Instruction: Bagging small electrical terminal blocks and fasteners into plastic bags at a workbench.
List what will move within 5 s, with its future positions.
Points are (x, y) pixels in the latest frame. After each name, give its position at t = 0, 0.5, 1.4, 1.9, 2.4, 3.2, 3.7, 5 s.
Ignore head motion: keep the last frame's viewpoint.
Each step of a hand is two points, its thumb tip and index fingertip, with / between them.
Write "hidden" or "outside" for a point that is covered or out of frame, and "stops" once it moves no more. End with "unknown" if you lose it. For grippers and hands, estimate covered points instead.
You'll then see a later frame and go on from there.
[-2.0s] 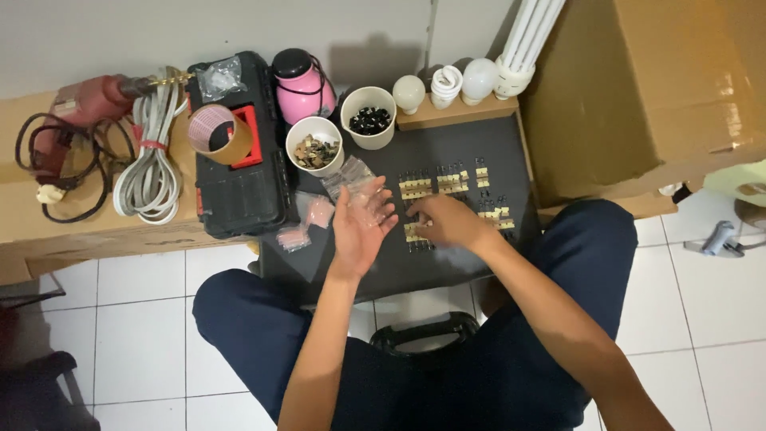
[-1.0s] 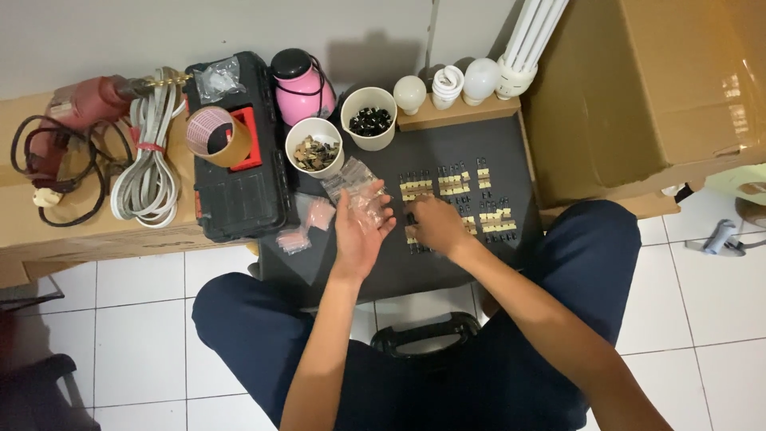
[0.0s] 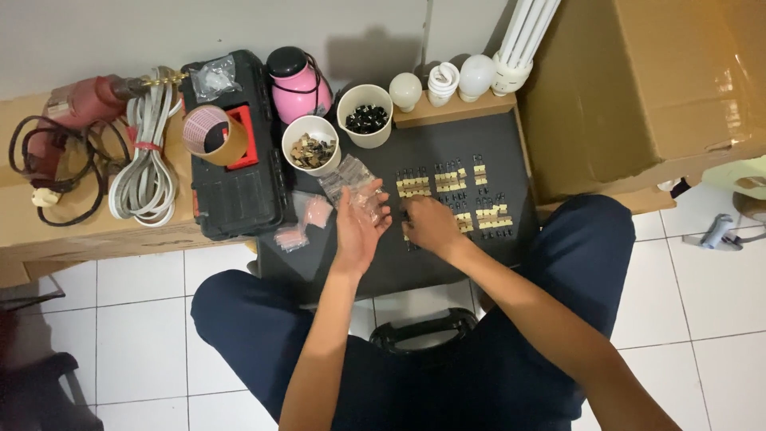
small clear plastic bag: (365, 207) (366, 204) (364, 205) (365, 207) (389, 209) (409, 219) (411, 220) (370, 208)
small brass terminal block: hidden hidden (405, 221) (411, 210) (417, 182) (409, 201) (410, 222) hidden
left hand: (341, 188)/(380, 183) (343, 186)/(382, 182) (344, 188)/(382, 183) (346, 189)/(384, 184) (374, 194)/(408, 197) (398, 201)/(425, 211) (398, 200)/(424, 209) (350, 187)/(382, 181)
right hand: (406, 225)/(406, 208) (404, 222)/(401, 209) (407, 223)/(400, 209) (411, 217)/(414, 213) (419, 179)/(421, 175) (417, 197)/(410, 192) (423, 214)/(409, 211) (419, 220)/(410, 208)

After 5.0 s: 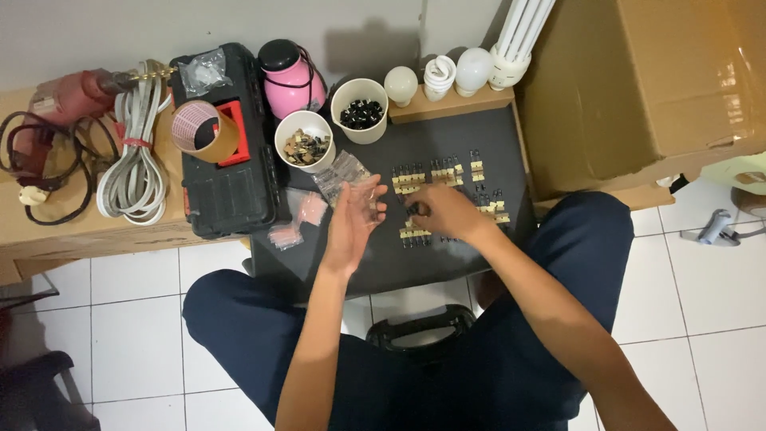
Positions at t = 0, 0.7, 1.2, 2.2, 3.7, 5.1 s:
small clear plastic bag: (365, 205) (367, 206) (369, 207) (403, 212) (407, 208) (406, 206)
small brass terminal block: hidden (405, 217) (401, 198) (405, 198) hidden hidden
left hand: (345, 183)/(378, 178) (347, 183)/(377, 178) (351, 184)/(382, 177) (393, 196)/(415, 205) (406, 228)/(421, 192) (390, 197)/(418, 197)
right hand: (416, 218)/(406, 205) (408, 223)/(400, 205) (406, 219)/(410, 214) (411, 197)/(406, 181) (410, 209)/(395, 187) (406, 209)/(389, 180)

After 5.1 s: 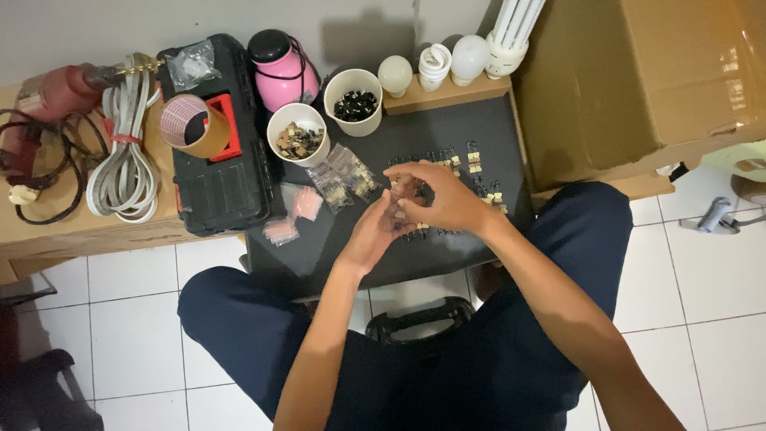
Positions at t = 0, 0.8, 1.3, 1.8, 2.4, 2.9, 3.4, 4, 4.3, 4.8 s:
small clear plastic bag: (402, 201) (370, 199) (371, 196) (371, 196) (371, 195) (371, 195) (369, 195) (371, 197) (374, 197) (385, 200)
small brass terminal block: hidden hidden hidden hidden hidden hidden (402, 209) (400, 199) (409, 178) (405, 170)
left hand: (386, 191)/(414, 191) (346, 179)/(377, 170) (351, 180)/(378, 171) (351, 180)/(378, 171) (351, 179)/(378, 171) (353, 179)/(379, 171) (354, 179)/(379, 171) (353, 180)/(379, 172) (356, 180)/(382, 172) (369, 185)/(390, 178)
right hand: (401, 205)/(384, 175) (399, 224)/(398, 210) (411, 213)/(407, 198) (409, 213)/(409, 201) (408, 214)/(402, 199) (405, 214)/(401, 203) (406, 217)/(398, 205) (402, 202)/(403, 193) (412, 179)/(419, 167) (411, 175)/(410, 165)

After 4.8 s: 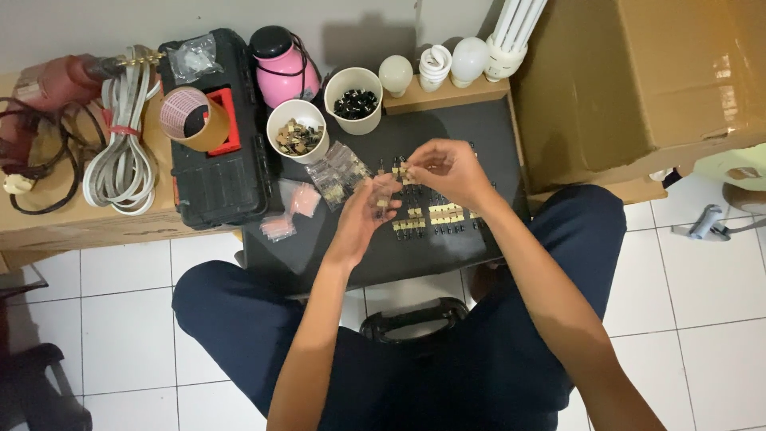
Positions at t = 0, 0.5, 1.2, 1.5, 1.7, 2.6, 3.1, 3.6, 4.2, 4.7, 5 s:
small clear plastic bag: (383, 198) (391, 202) (396, 203) (396, 203) (392, 200) (368, 192) (369, 191) (372, 192) (378, 193) (386, 198) (394, 201)
small brass terminal block: (405, 168) (408, 175) (397, 190) (393, 196) hidden hidden hidden hidden hidden hidden hidden
small brass terminal block: (412, 213) (412, 213) (412, 213) (412, 213) (412, 213) (412, 213) (412, 213) (410, 209) (408, 184) (420, 167) (413, 175)
left hand: (368, 182)/(389, 176) (381, 185)/(403, 184) (388, 189)/(409, 195) (388, 189)/(409, 194) (385, 187)/(407, 192) (349, 178)/(375, 167) (352, 178)/(375, 167) (353, 177)/(380, 169) (360, 180)/(386, 172) (370, 183)/(396, 178) (383, 185)/(411, 188)
right hand: (410, 173)/(409, 163) (417, 183)/(410, 165) (397, 189)/(401, 179) (394, 195)/(390, 179) (393, 188)/(379, 172) (417, 209)/(411, 194) (414, 214)/(408, 198) (412, 212)/(414, 210) (420, 203)/(411, 194) (425, 172)/(425, 163) (420, 176)/(411, 172)

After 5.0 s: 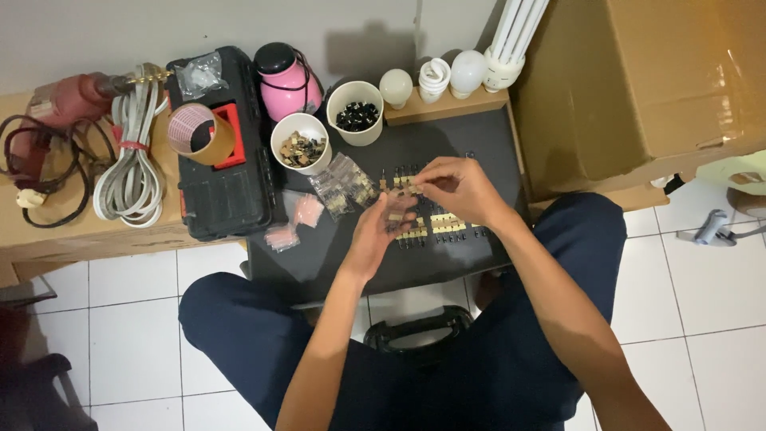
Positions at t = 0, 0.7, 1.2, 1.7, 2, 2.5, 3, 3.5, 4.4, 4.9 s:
small clear plastic bag: (396, 211) (403, 212) (403, 213) (403, 212) (405, 206) (401, 191) (402, 190) (400, 190) (396, 211) (400, 210)
small brass terminal block: (413, 187) (399, 194) (398, 208) hidden hidden hidden hidden hidden hidden hidden
left hand: (385, 195)/(412, 198) (391, 196)/(417, 199) (391, 189)/(417, 206) (393, 193)/(422, 202) (397, 202)/(416, 195) (395, 203)/(394, 190) (393, 202)/(394, 190) (395, 202)/(391, 189) (375, 187)/(416, 194) (385, 196)/(420, 204)
right hand: (421, 187)/(412, 183) (409, 192)/(396, 183) (405, 212)/(388, 190) (403, 216)/(395, 189) (405, 207)/(402, 183) (412, 190)/(415, 164) (409, 191)/(412, 165) (407, 191)/(410, 163) (399, 206)/(391, 169) (395, 215)/(390, 176)

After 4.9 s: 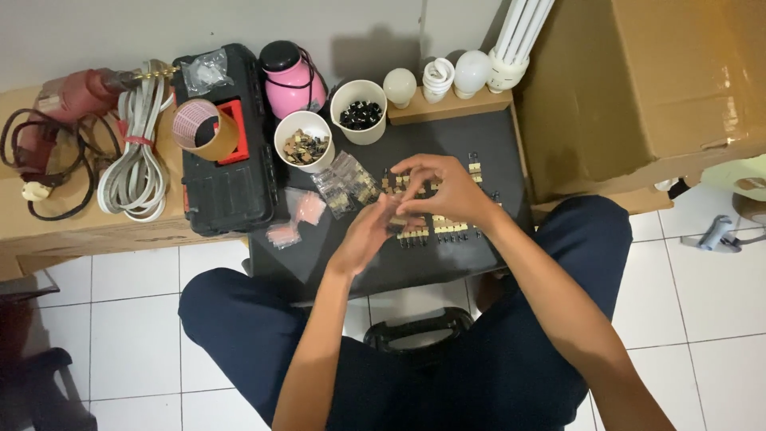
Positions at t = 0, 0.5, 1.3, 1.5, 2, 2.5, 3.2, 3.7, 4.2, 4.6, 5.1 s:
small clear plastic bag: (400, 208) (378, 204) (379, 205) (380, 207) (382, 207) (387, 210) (397, 212) stops
small brass terminal block: hidden hidden (423, 217) (422, 216) (419, 202) (413, 180) (396, 196) (393, 207) hidden hidden hidden
left hand: (386, 195)/(420, 203) (359, 188)/(386, 176) (360, 189)/(387, 180) (361, 190)/(389, 180) (364, 190)/(391, 181) (370, 192)/(399, 188) (392, 202)/(412, 205) (388, 194)/(413, 203) (392, 193)/(415, 204) (402, 218)/(411, 185) (404, 217)/(414, 190)
right hand: (395, 213)/(390, 174) (424, 218)/(426, 210) (419, 218)/(418, 204) (420, 222)/(420, 210) (422, 212)/(417, 205) (419, 180)/(411, 172) (399, 202)/(393, 184) (400, 209)/(388, 183) (402, 219)/(383, 193) (404, 213)/(386, 187) (403, 216)/(382, 185)

